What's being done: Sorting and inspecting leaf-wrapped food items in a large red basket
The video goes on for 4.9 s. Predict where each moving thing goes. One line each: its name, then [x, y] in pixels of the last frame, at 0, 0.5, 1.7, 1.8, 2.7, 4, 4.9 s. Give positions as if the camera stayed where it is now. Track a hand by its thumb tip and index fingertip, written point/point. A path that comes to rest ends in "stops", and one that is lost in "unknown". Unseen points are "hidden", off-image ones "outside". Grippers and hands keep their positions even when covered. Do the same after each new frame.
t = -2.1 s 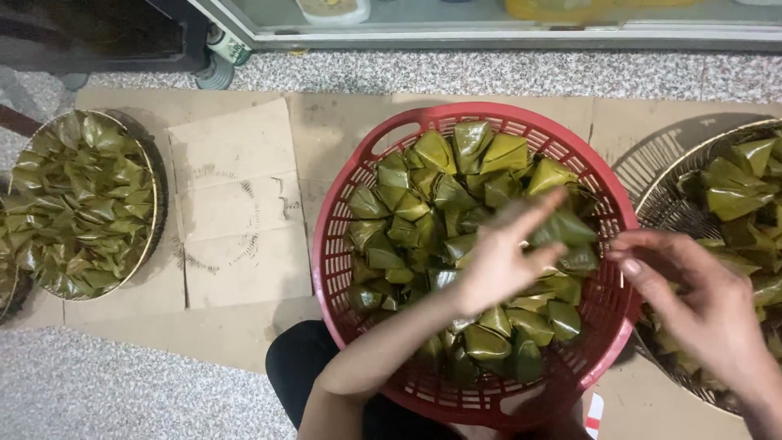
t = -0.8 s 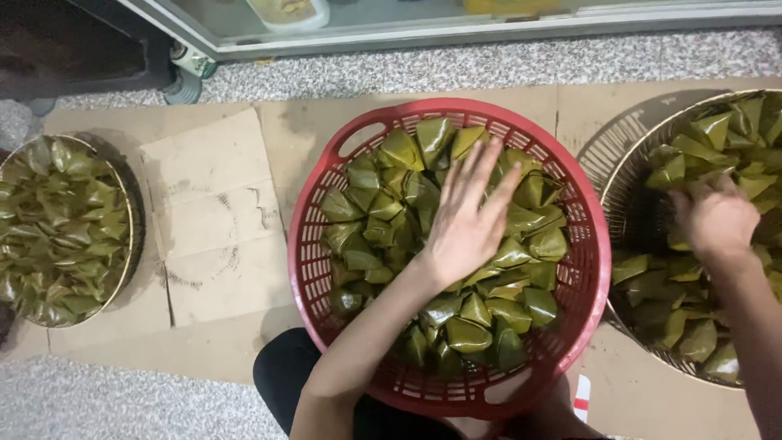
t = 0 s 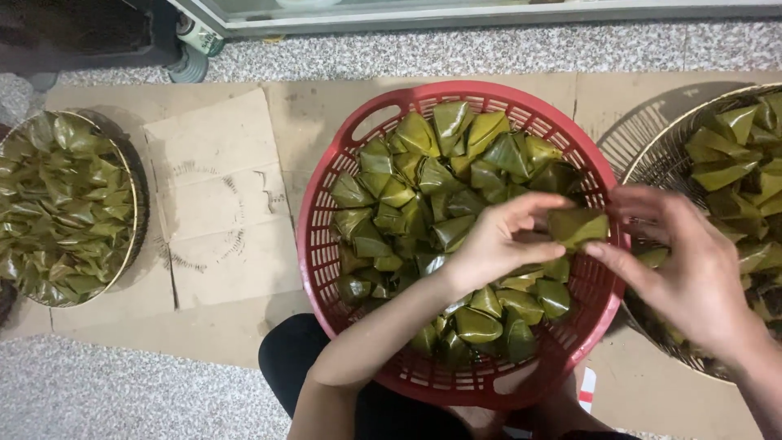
green leaf-wrapped parcel: [577, 226] [568, 273] [564, 264] stops
green leaf-wrapped parcel: hidden hidden [699, 160] [688, 171] [579, 237] [552, 225] hidden
left hand: [556, 257]/[570, 204] [528, 234]/[541, 193] [526, 223]/[538, 196] [534, 228]/[545, 196] [524, 212]/[531, 177] [519, 217]/[527, 189] [584, 262]/[586, 221]
right hand: [603, 253]/[623, 196] [585, 286]/[574, 251] [729, 167]/[741, 153] [729, 183]/[746, 168] [605, 251]/[595, 217] [683, 167]/[686, 175] [609, 259]/[610, 219]

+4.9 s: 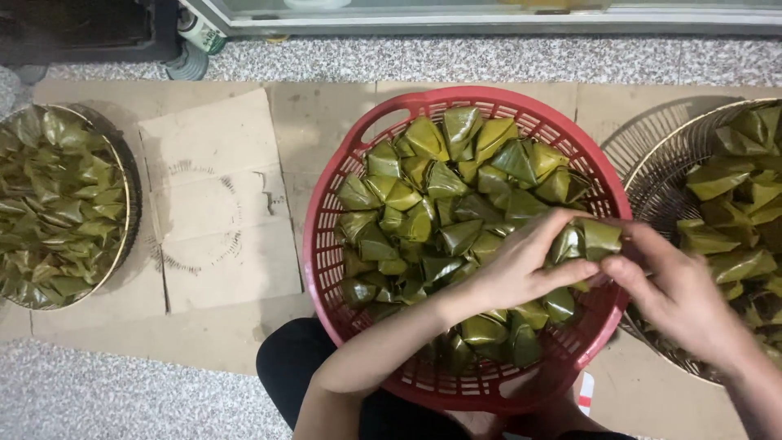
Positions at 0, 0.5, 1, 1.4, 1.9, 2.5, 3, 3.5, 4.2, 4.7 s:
glossy leaf-wrapped parcel: [586, 240] [531, 212] [552, 243] [589, 235] stops
olive leaf-wrapped parcel: hidden hidden hidden hidden hidden [700, 217] [677, 206] [599, 240] stops
left hand: [591, 267]/[590, 226] [541, 217]/[548, 205] [542, 214]/[564, 205] [558, 233]/[562, 203] [543, 235]/[552, 212] [539, 226]/[552, 204] [580, 261]/[583, 193] [574, 266]/[596, 239] [575, 252]/[571, 242] [572, 260]/[573, 238]
right hand: [612, 263]/[612, 224] [565, 234]/[565, 216] [557, 268]/[580, 210] [602, 246]/[607, 228] [725, 178]/[743, 181] [685, 224]/[728, 197] [718, 216]/[710, 187] [625, 301]/[628, 214] [604, 256]/[594, 214] [610, 256]/[610, 216]

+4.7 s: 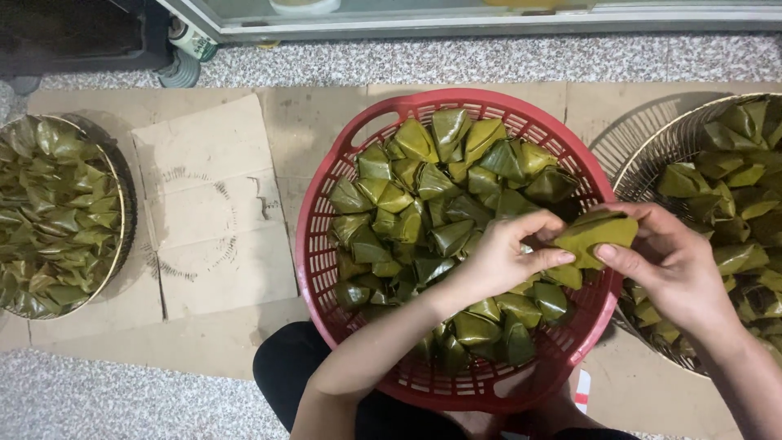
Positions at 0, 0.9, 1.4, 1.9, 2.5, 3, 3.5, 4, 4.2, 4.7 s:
olive leaf-wrapped parcel: [595, 237] [589, 207] [571, 203] stops
green leaf-wrapped parcel: hidden hidden hidden [723, 184] [426, 178] [434, 176] stops
green leaf-wrapped parcel: hidden hidden hidden hidden hidden [712, 200] [676, 227] [588, 245] [583, 252] [555, 256]
left hand: [565, 261]/[566, 239] [523, 202]/[530, 192] [559, 260]/[578, 212] [562, 239]/[566, 189] [444, 193]/[431, 169] [404, 225]/[413, 206] [511, 256]/[514, 216] [551, 265]/[565, 260] [546, 274]/[566, 255] [549, 263]/[542, 224]
right hand: [603, 257]/[602, 217] [602, 211]/[605, 189] [617, 216]/[617, 196] [708, 181]/[730, 173] [658, 265]/[654, 232] [706, 209]/[714, 184] [700, 227]/[682, 215] [602, 278]/[591, 225] [594, 278]/[596, 229] [569, 298]/[583, 243]

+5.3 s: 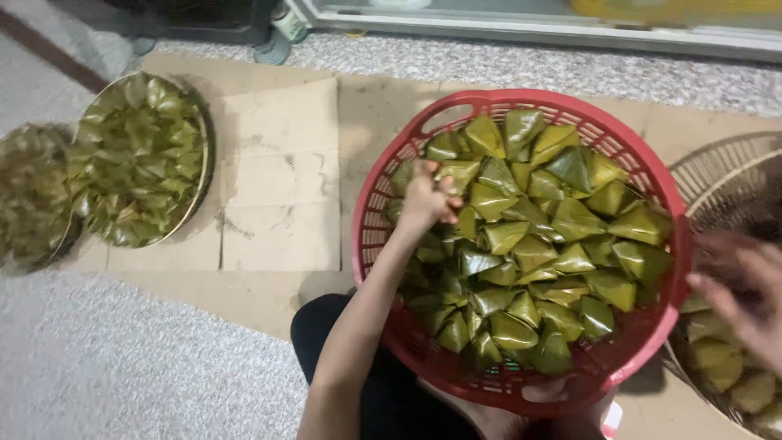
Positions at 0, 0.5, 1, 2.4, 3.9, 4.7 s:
green leaf-wrapped parcel: hidden outside [688, 295] [415, 176] stops
green leaf-wrapped parcel: hidden hidden hidden hidden [500, 291] [422, 229]
green leaf-wrapped parcel: hidden hidden hidden hidden [631, 267] [515, 312]
left hand: [444, 184]/[436, 167] [445, 176]/[428, 158] [689, 334]/[680, 252] [454, 231]/[448, 197] [487, 312]/[489, 277] [488, 306]/[510, 294]
right hand: [696, 281]/[705, 246] [772, 261]/outside [710, 308]/[684, 264] outside [672, 287]/[671, 274] [562, 346]/[556, 288]

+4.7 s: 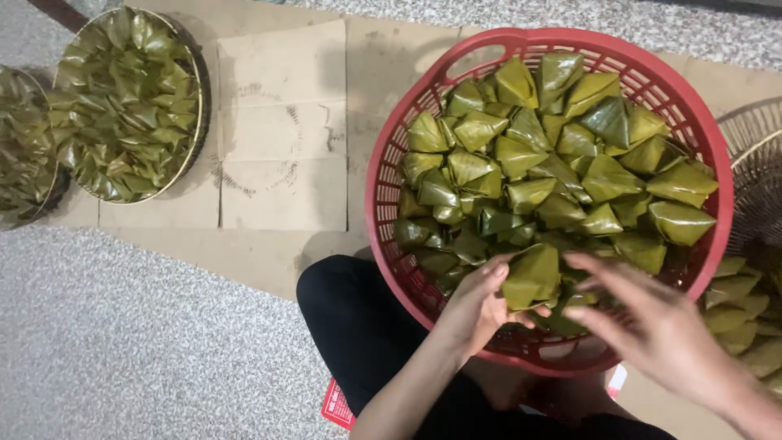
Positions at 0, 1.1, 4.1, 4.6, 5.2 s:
green leaf-wrapped parcel: [532, 276] [425, 228] [426, 191] stops
dark green leaf-wrapped parcel: hidden hidden [742, 275] [411, 156] [404, 158]
left hand: [505, 270]/[525, 259] [412, 247]/[427, 207] [680, 338]/[699, 269] [419, 165]/[416, 152] [396, 173]/[398, 133]
right hand: [580, 311]/[577, 252] [595, 309]/[613, 244] outside [707, 295]/[693, 263] outside

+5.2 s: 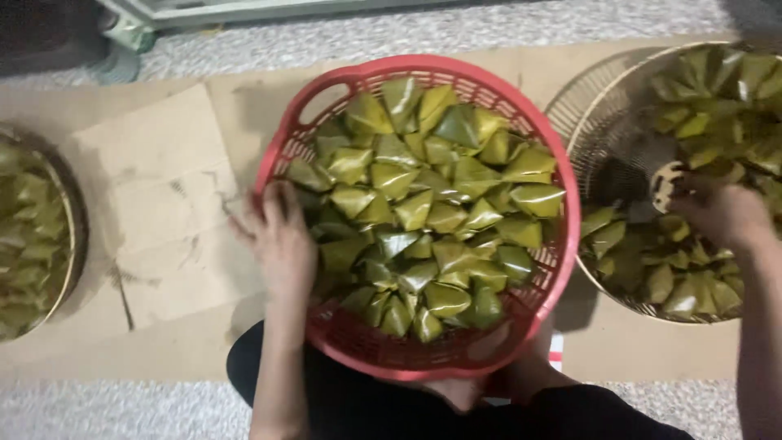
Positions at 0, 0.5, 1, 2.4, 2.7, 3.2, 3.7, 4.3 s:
green leaf-wrapped parcel: hidden [621, 226] [620, 227] [563, 234] [567, 237] [563, 237] [574, 249] [568, 254]
left hand: [295, 219]/[284, 180] [511, 225]/[530, 199] [511, 239]/[526, 218] [536, 263]/[541, 234] [531, 257]/[537, 248] [543, 270]/[539, 228] [540, 265]/[545, 237] [554, 276]/[555, 273]
right hand: [677, 212]/[685, 198] [620, 245]/[609, 208] [633, 240]/[628, 201] [572, 265]/[565, 219] [576, 269]/[565, 221] [581, 266]/[566, 232] [568, 265]/[565, 225] [569, 266]/[568, 232]

